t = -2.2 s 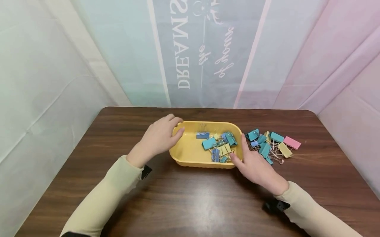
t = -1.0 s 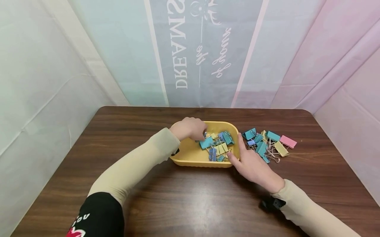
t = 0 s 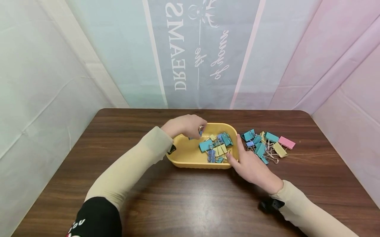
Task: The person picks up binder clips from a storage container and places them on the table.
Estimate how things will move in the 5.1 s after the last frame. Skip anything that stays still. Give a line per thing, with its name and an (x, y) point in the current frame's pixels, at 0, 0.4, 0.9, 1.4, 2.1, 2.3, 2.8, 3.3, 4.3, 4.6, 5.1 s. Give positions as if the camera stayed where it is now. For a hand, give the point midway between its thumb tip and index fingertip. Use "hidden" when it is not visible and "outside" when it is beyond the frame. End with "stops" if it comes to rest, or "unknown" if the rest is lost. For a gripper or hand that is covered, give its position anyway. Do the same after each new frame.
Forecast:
blue binder clip: (199, 133) (178, 120) (155, 130) (152, 136) (151, 132) stops
large teal binder clip: (206, 145) (206, 145) (206, 145) (206, 145) (206, 145) (206, 145) (206, 145) (208, 144) (201, 135) (195, 126) (190, 131)
blue binder clip: (211, 156) (211, 156) (211, 156) (211, 156) (211, 156) (211, 156) (211, 156) (211, 156) (203, 155) (200, 151) (194, 153)
left hand: (202, 136) (178, 123) (155, 130) (156, 133) (175, 121) (192, 119) (215, 135) (210, 146) (202, 136) (195, 127) (193, 134)

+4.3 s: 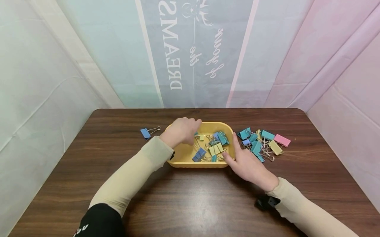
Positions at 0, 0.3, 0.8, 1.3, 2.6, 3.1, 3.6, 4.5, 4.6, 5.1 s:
large teal binder clip: (197, 134) (190, 125) (186, 131) (158, 126) (138, 142) stops
blue binder clip: (199, 155) (196, 150) (190, 152) (190, 152) (190, 152) (190, 152) (190, 152) (193, 147) (192, 145) (169, 135)
left hand: (198, 135) (191, 127) (188, 133) (161, 131) (145, 131) (178, 131) (200, 144) (194, 150) (193, 149) (169, 136)

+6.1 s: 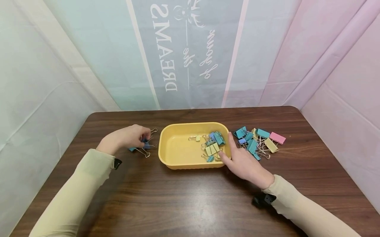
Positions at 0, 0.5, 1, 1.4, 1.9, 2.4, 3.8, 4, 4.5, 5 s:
small yellow binder clip: (198, 139) (198, 139) (198, 139) hidden hidden hidden hidden hidden (196, 138) (178, 125)
left hand: (147, 144) (159, 132) (194, 129) (206, 136) (205, 137) (199, 141) (199, 144) (199, 144) (200, 142) (182, 128)

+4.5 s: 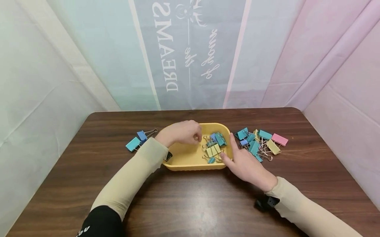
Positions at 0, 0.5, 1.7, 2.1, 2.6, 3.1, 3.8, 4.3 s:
small yellow binder clip: (197, 138) (178, 125) (146, 140) stops
left hand: (201, 143) (183, 129) (150, 143) (156, 137) (193, 131) (216, 142) (215, 150) (211, 150)

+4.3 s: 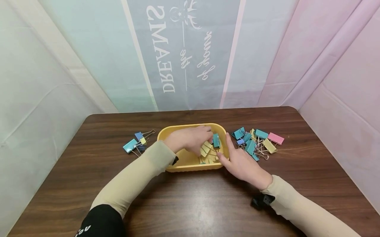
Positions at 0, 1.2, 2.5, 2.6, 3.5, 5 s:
large yellow binder clip: (206, 149) (137, 134) (135, 157) stops
blue binder clip: (209, 140) (209, 140) (209, 140) (209, 140) (209, 140) (198, 135)
left hand: (207, 151) (138, 136) (142, 134) (148, 132) (211, 136) (201, 140)

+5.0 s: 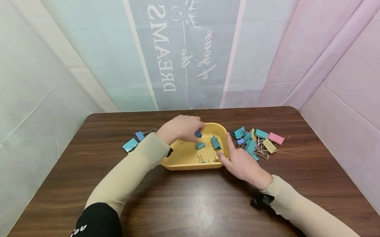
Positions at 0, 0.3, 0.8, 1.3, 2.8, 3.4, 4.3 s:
blue binder clip: (198, 134) (182, 130) (148, 130) (141, 136) (145, 139) stops
small teal binder clip: (200, 145) (200, 145) (200, 145) (200, 145) (200, 145) (201, 144) (185, 132)
left hand: (201, 139) (184, 134) (150, 135) (145, 141) (203, 137) (203, 146) (186, 135)

